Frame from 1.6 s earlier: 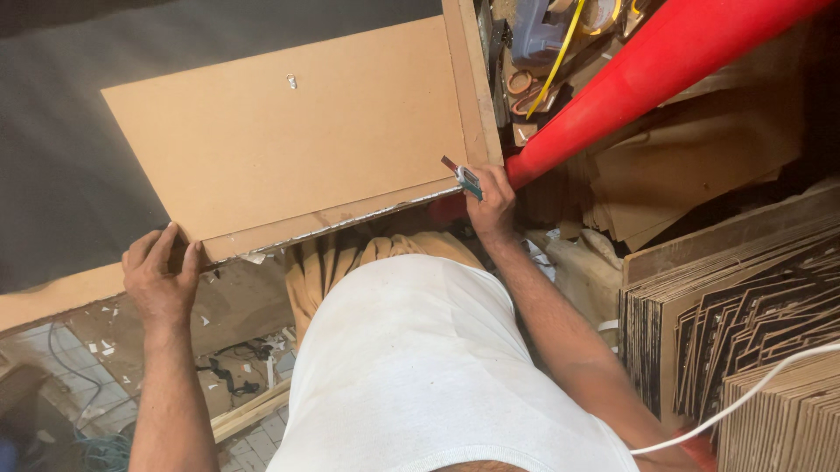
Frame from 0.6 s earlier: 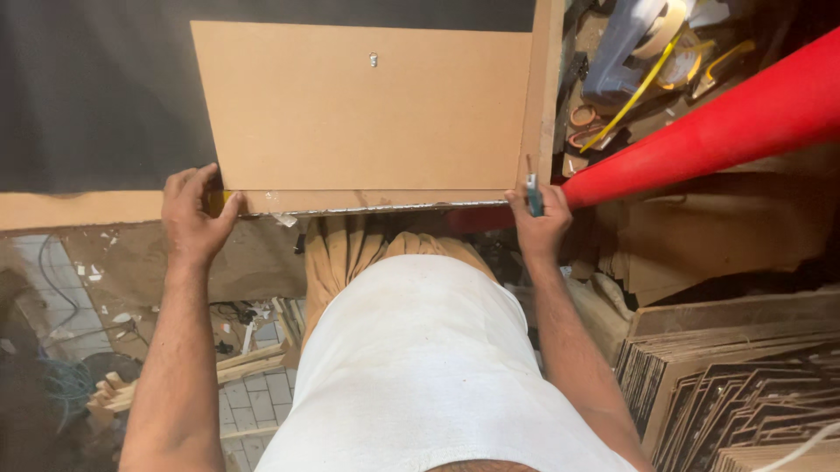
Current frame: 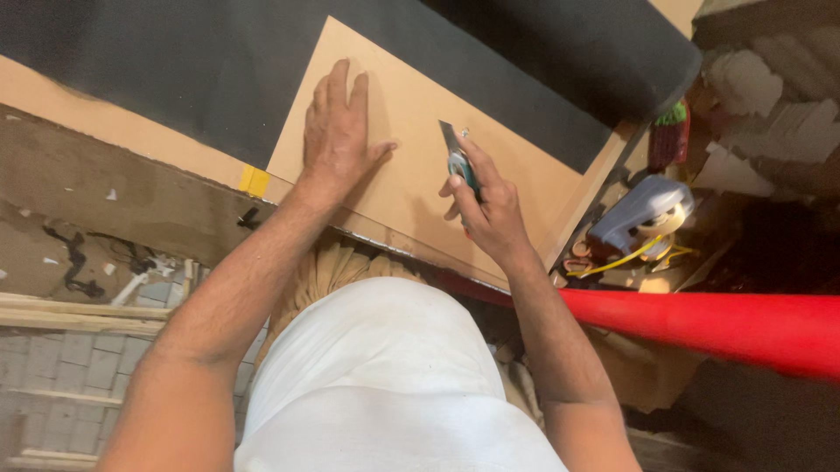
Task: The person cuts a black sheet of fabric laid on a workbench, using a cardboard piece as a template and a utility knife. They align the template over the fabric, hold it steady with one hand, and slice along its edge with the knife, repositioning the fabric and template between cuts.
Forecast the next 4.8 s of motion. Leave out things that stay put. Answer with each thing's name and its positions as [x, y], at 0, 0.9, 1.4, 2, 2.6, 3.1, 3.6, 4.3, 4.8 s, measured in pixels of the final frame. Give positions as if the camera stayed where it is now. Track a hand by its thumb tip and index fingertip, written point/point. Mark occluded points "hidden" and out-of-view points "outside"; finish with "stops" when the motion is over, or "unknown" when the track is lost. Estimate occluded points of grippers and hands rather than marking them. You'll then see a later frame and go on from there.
brown cardboard template: [427, 157] [403, 151] [409, 149] [417, 157] [424, 163] [426, 164] [416, 174] [422, 177] [434, 177]
teal and red utility knife: [461, 168] [364, 29] [370, 32] [513, 126] [598, 184] [612, 194] [644, 136] [514, 278] [440, 343]
left hand: [387, 149]/[360, 77] [365, 134]/[353, 66] [371, 126]/[355, 71] [376, 148]/[354, 81] [365, 151]/[345, 106] [365, 137]/[349, 104] [358, 98]/[348, 69] [375, 114]/[373, 63] [349, 122]/[391, 89]
right hand: [454, 178]/[457, 138] [365, 38]/[340, 6] [370, 42]/[343, 10] [512, 134]/[492, 108] [596, 190]/[578, 163] [618, 200]/[601, 178] [639, 161]/[625, 122] [507, 295]/[514, 253] [430, 345]/[443, 320]

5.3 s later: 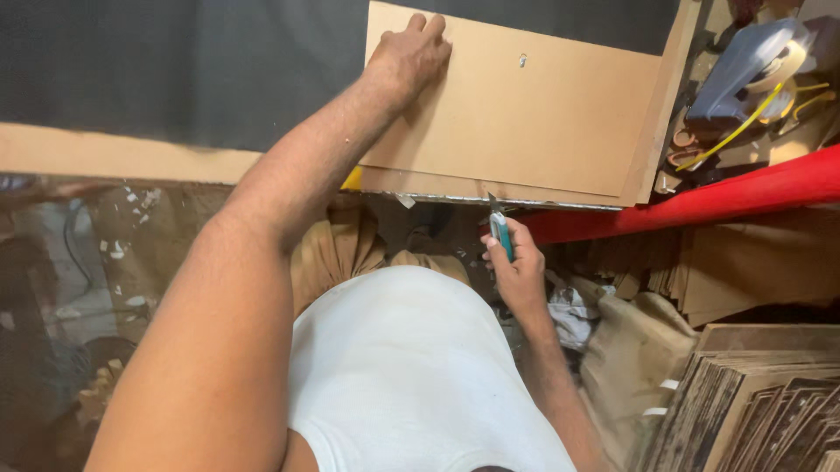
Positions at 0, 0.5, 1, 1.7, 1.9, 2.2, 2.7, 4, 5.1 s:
brown cardboard template: [509, 110] [506, 102] [509, 98] [508, 114] [507, 128] [499, 142] [496, 114] [518, 110] outside
teal and red utility knife: [500, 233] [357, 76] [367, 43] [352, 151] [348, 181] [349, 211] [473, 266] [665, 190] outside
cut black fabric rectangle: hidden hidden hidden hidden hidden hidden hidden [662, 138] outside
left hand: [408, 79]/[437, 42] [415, 80]/[455, 42] [403, 70]/[446, 54] [416, 88]/[451, 54] [418, 87]/[452, 58] [426, 84]/[444, 69] [360, 155]/[364, 114] [370, 150]/[352, 125] outside
right hand: [491, 237]/[494, 218] [351, 95]/[373, 68] [359, 54]/[382, 26] [344, 132]/[358, 116] [346, 179]/[366, 156] [344, 215]/[364, 186] [462, 257]/[468, 255] [647, 173]/[651, 174] outside

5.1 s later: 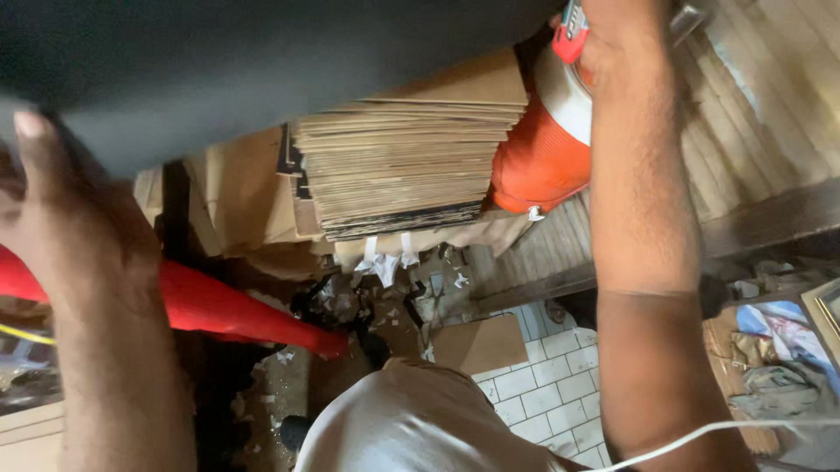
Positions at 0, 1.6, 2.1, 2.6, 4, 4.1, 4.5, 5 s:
brown cardboard template: [26, 443] outside outside outside outside outside outside outside
teal and red utility knife: [572, 26] [356, 270] [114, 427] [67, 393] outside outside outside outside
left hand: [55, 157]/[44, 124] outside outside outside outside outside outside outside
right hand: outside [271, 238]/[269, 218] [123, 441]/[111, 423] [61, 413]/[51, 401] outside outside outside outside

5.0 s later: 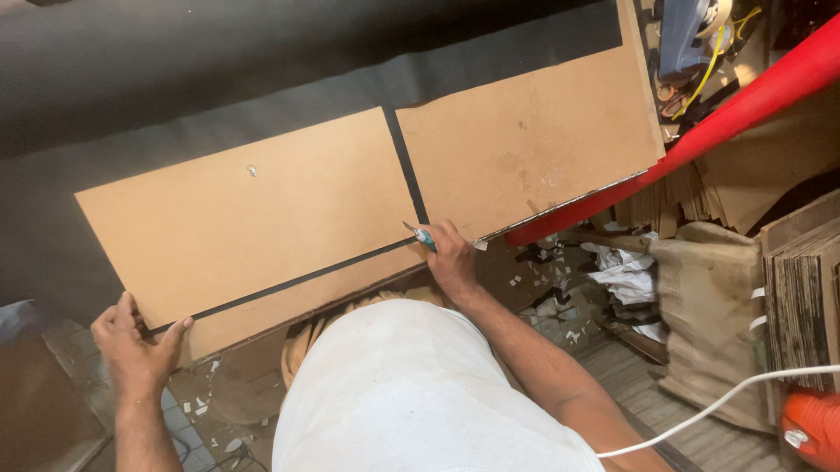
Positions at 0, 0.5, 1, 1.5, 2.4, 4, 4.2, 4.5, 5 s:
brown cardboard template: [260, 216] [271, 215] [270, 214] [273, 213] [290, 210] [343, 183] [263, 221] [276, 215] [274, 216]
left hand: [191, 322]/[127, 291] [192, 323]/[144, 286] [193, 322]/[149, 297] stops
right hand: [427, 240]/[422, 228] [433, 239]/[432, 229] [430, 240]/[433, 228] [431, 240]/[432, 227] [426, 238]/[430, 230] [435, 247]/[439, 240] [438, 247]/[437, 238] [430, 242]/[430, 231] [424, 239]/[424, 231]

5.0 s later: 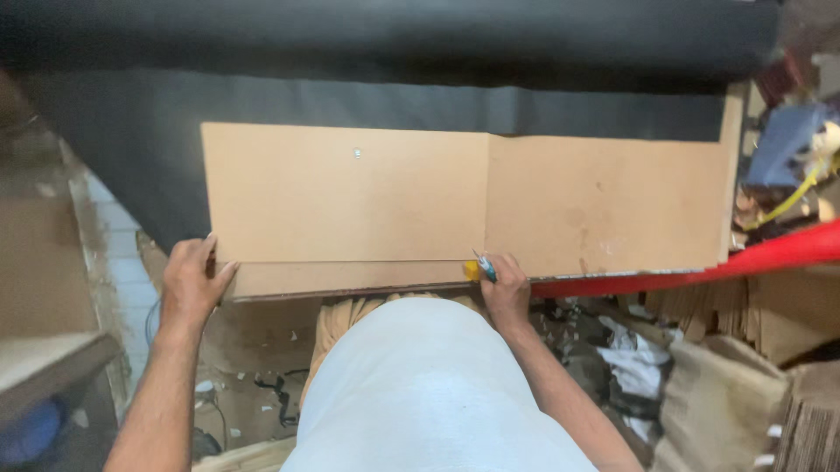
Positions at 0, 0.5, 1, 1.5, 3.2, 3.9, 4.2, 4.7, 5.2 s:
brown cardboard template: [349, 197] [311, 199] [317, 203] [301, 200] hidden [310, 192] [302, 189] [298, 191] [310, 191]
teal and red utility knife: [486, 267] [483, 167] [258, 107] [231, 104] [536, 128] [471, 236] [335, 278] [236, 167] [226, 167]
left hand: [233, 265]/[214, 236] [305, 195]/[229, 172] [287, 197]/[252, 173] [286, 199]/[247, 177] unknown
right hand: [482, 266]/[485, 258] [460, 184]/[457, 174] [230, 128]/[198, 111] [211, 116]/[177, 110] [516, 133]/[488, 123] [432, 244]/[420, 215] [286, 281]/[278, 248] [183, 168]/[196, 143] [189, 170]/[202, 143]

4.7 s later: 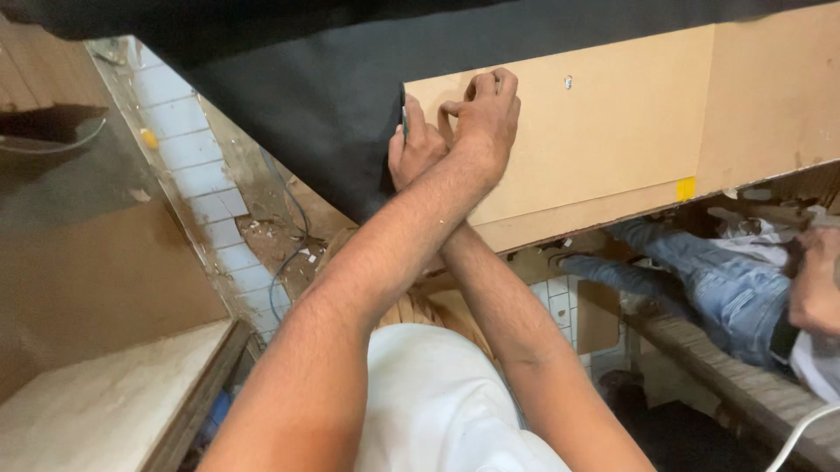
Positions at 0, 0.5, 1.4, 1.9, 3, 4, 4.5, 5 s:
brown cardboard template: [562, 131] [560, 127] [553, 128] [541, 123] [505, 124] [508, 121] [498, 148] [498, 148]
teal and red utility knife: [403, 121] [392, 123] [434, 219] [456, 269] [776, 108] stops
left hand: [464, 133]/[490, 94] [470, 137]/[491, 96] [457, 135]/[488, 93] [464, 144]/[495, 115] [435, 193]/[427, 170] [496, 196]/[475, 164] [800, 31]/[775, 39] outside
right hand: [401, 132]/[410, 100] [401, 133]/[412, 99] [423, 254]/[435, 223] [470, 288]/[483, 257] [719, 161]/[725, 154] outside outside outside

